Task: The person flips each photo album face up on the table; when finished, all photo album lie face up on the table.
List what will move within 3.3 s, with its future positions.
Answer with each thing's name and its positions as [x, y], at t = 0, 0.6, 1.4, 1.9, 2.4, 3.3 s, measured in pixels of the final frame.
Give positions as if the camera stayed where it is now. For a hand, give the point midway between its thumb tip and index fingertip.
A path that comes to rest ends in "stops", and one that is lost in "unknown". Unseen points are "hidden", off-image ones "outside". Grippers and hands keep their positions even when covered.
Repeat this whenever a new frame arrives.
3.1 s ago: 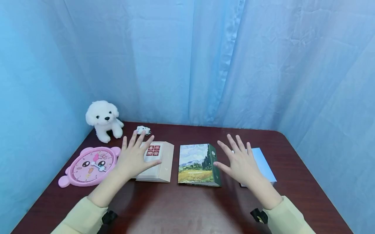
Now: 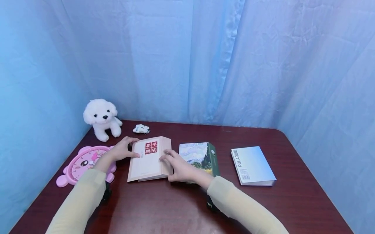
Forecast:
beige photo album with red Chinese characters: [149, 159] [153, 155] [154, 154] [151, 157] [149, 156] [159, 146]
left hand: [143, 147] [145, 146] [154, 139] [157, 136] [157, 132] [162, 122]
right hand: [168, 168] [170, 163] [169, 156] [167, 158] [163, 157] [161, 152]

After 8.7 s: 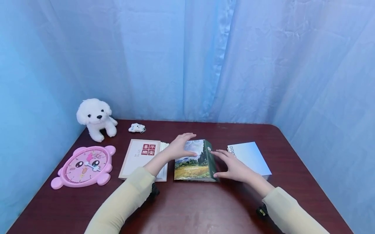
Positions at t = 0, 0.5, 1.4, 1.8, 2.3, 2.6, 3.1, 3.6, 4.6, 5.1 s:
green photo album with landscape painting: [195, 161] [195, 161] [196, 161] [196, 161] [197, 160] [198, 158] [201, 155] [205, 150] [201, 148] [200, 148]
left hand: [200, 144] [203, 145] [206, 145] [206, 146] [207, 143] [206, 140] [204, 136] [203, 127] [200, 125] [199, 126]
right hand: [215, 162] [214, 168] [214, 168] [214, 168] [214, 164] [215, 160] [216, 155] [216, 152] [205, 158] [204, 159]

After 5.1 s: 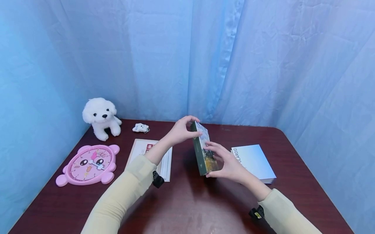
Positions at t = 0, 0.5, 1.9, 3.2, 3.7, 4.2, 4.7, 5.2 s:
green photo album with landscape painting: [204, 150] [205, 151] [203, 158] [201, 162] stops
left hand: [204, 127] [200, 130] [195, 142] [191, 149] [194, 146] [212, 146] [233, 155] [239, 161]
right hand: [208, 160] [210, 162] [213, 161] [213, 164] [219, 162] [243, 155] [267, 155] [271, 157]

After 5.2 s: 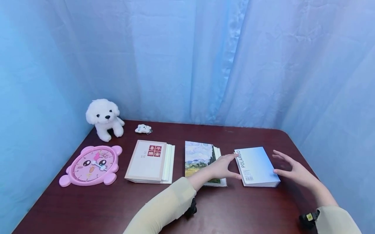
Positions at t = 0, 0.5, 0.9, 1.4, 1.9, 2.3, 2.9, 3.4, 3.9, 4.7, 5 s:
blue and white Polaroid photo album: [257, 166] [257, 166] [257, 166] [257, 164] [253, 162] [250, 160] [243, 159] [242, 153] [242, 151] [245, 153] [246, 154]
right hand: [275, 160] [272, 162] [271, 163] [272, 160] [268, 156] [265, 154] [256, 153] [252, 150] [251, 147] [257, 146] [257, 146]

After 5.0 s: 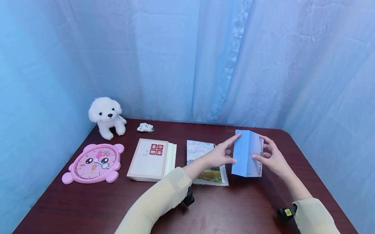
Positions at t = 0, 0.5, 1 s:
blue and white Polaroid photo album: [248, 154] [251, 160] [255, 166]
left hand: [241, 147] [239, 151] [238, 161]
right hand: [259, 145] [260, 152] [263, 158]

